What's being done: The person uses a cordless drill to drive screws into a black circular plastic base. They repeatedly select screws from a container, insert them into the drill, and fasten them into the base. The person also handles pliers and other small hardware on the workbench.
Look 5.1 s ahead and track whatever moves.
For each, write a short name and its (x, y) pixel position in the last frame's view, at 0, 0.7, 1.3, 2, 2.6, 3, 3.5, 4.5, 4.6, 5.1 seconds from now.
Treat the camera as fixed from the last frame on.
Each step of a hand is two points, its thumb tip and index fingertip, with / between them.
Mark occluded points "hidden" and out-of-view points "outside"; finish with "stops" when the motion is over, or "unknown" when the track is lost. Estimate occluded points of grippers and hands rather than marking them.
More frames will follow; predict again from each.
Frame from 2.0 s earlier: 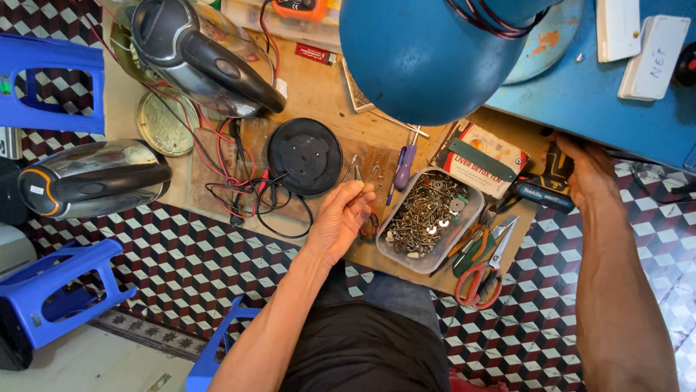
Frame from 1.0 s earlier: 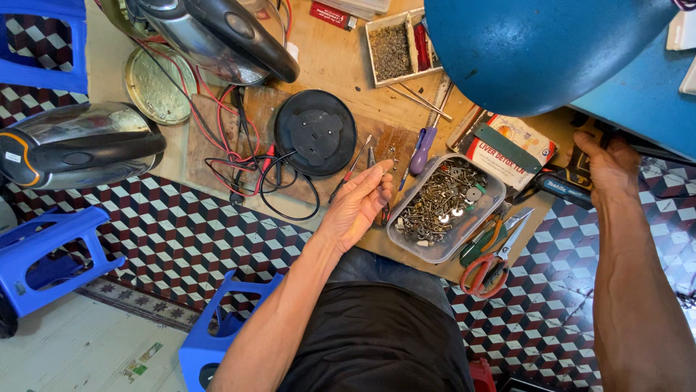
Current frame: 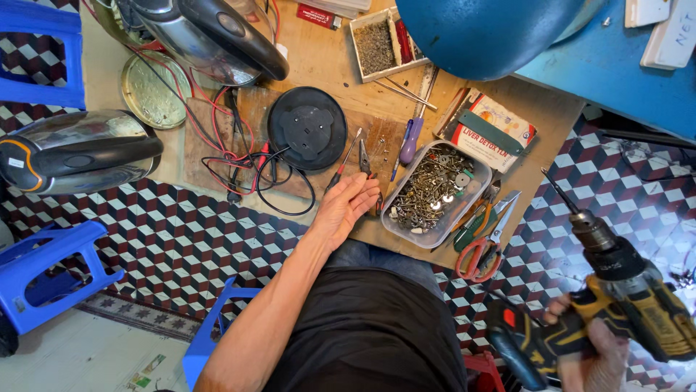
yellow and black cordless drill: (609, 305) (459, 268) (460, 263) (457, 262) (461, 261) (464, 261) (464, 259) (463, 257) (464, 257) (488, 268)
small metal screw: hidden (350, 171) (349, 167) (351, 163) (354, 158) (356, 156) (357, 153) (358, 150) (360, 151) hidden
left hand: (358, 179)/(365, 177) (337, 172)/(346, 170) (339, 167)/(349, 165) (340, 162)/(351, 160) (343, 157)/(354, 153) (346, 152)/(360, 153) (344, 147)/(361, 150) (344, 141)/(373, 145) (345, 142)/(374, 144) (365, 143)/(378, 145)
right hand: (584, 312)/(593, 285) (432, 279)/(435, 272) (433, 277)/(437, 270) (432, 268)/(435, 261) (432, 267)/(432, 257) (443, 264)/(443, 250) (447, 262)/(450, 239) (447, 260)/(449, 233) (448, 261)/(451, 234) (467, 265)/(472, 242)

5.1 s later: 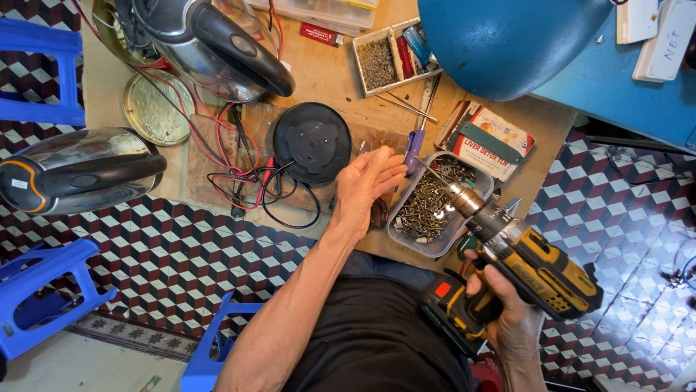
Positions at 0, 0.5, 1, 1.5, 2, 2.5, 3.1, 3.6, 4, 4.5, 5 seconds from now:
yellow and black cordless drill: (513, 272) (596, 223) (574, 153) (562, 151) (559, 152) (559, 143) (553, 149) stops
black round kettle base with cord: (311, 143) (311, 143) (311, 143) (311, 143) (311, 143) (311, 143) (311, 143) (313, 146) (324, 143) (343, 156) (366, 161)
small metal screw: hidden hidden hidden (408, 167) (408, 171) (403, 169) (389, 205) (378, 228) (384, 245) (367, 207) (367, 189)
left hand: (380, 153)/(390, 154) (371, 147)/(397, 141) (387, 164)/(400, 150) (404, 174)/(396, 142) (404, 176)/(396, 144) (395, 172)/(387, 146) (380, 211)/(376, 184) (301, 151)/(272, 117) (316, 150)/(290, 118) (327, 165)/(313, 168) (353, 174)/(344, 162)
right hand: (489, 269)/(492, 246) (608, 206)/(589, 196) (584, 119)/(573, 119) (550, 141)/(562, 132) (545, 148)/(561, 131) (558, 148)/(583, 130) (392, 213)/(389, 203) (385, 235)/(382, 224) (399, 255)/(400, 243) (375, 211)/(370, 205) (369, 192)/(373, 189)

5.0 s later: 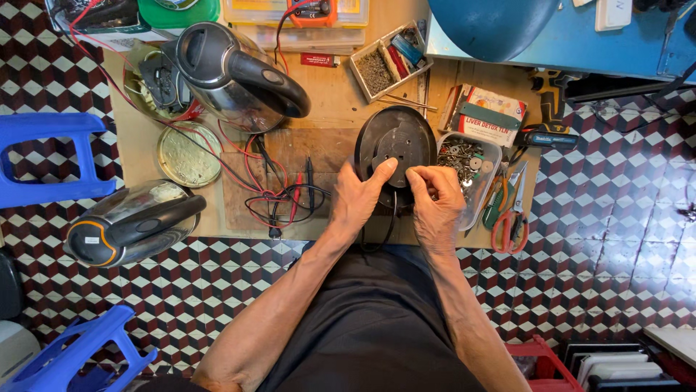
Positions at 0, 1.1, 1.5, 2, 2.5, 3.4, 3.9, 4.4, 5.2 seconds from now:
black round kettle base with cord: (395, 152) (405, 157) (342, 153) (312, 147) (319, 146) (298, 145) stops
left hand: (392, 162)/(376, 157) (405, 175)/(383, 162) (341, 160)/(331, 151) (308, 150)/(292, 144) (316, 164)/(285, 138) (435, 211)/(432, 209) (448, 167)/(445, 166) (426, 205)/(419, 178) (417, 205)/(414, 182)
right hand: (410, 174)/(412, 171) (415, 180)/(419, 180) (410, 187)/(406, 189) (410, 173)/(407, 177) (435, 176)/(432, 176) (484, 205)/(484, 204) (478, 208)/(478, 206) (446, 191)/(453, 178) (452, 186)/(458, 181)

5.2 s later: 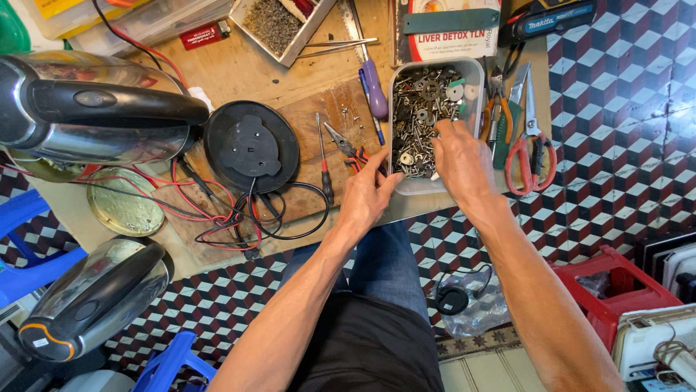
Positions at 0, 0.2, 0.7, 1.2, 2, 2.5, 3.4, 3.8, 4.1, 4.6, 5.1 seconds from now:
right hand: (434, 141)/(440, 133) (420, 143)/(433, 139) (438, 110)/(449, 105) (425, 121)/(442, 119) (433, 147)/(429, 137) (429, 164)/(427, 151) (423, 142)/(428, 127) (405, 147)/(415, 133) (415, 144)/(421, 134) (411, 142)/(415, 137) (410, 138)/(412, 135)

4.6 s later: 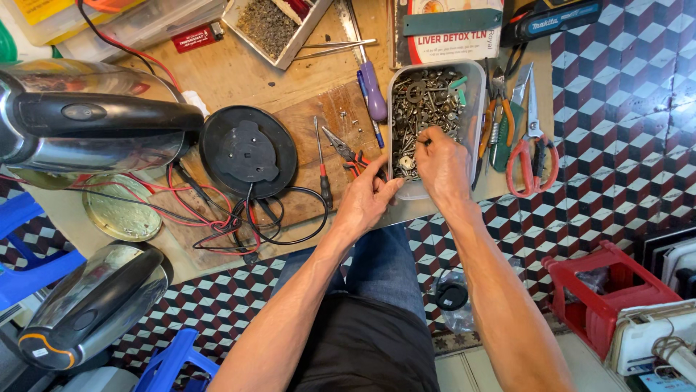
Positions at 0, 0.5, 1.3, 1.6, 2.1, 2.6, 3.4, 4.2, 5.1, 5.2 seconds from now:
right hand: (417, 142)/(420, 136) (415, 137)/(417, 135) (428, 150)/(431, 148) (404, 164)/(407, 138) (420, 151)/(427, 140) (437, 118)/(448, 112) (437, 158)/(438, 159) (408, 144)/(412, 138) (428, 144)/(433, 133) (428, 142)/(430, 131)

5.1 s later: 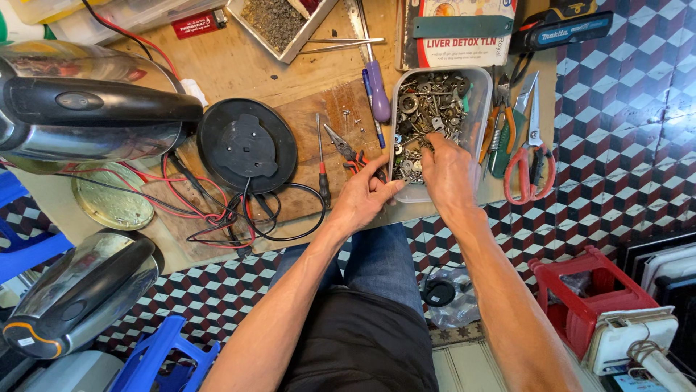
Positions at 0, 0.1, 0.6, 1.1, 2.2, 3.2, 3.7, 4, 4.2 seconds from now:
left hand: (401, 185)/(390, 155) (401, 185)/(390, 155) (401, 185)/(390, 155) (401, 184)/(391, 155) (402, 185)/(391, 155) (402, 186)/(390, 155) (400, 182)/(390, 154) (407, 184)/(398, 160) (406, 192)/(396, 174)
right hand: (424, 149)/(430, 138) (425, 147)/(428, 136) (425, 147)/(430, 147) (428, 133)/(431, 133) (422, 153)/(421, 154) (415, 150)/(415, 143) (428, 144)/(431, 133) (431, 148)/(423, 140) (430, 147)/(419, 143)

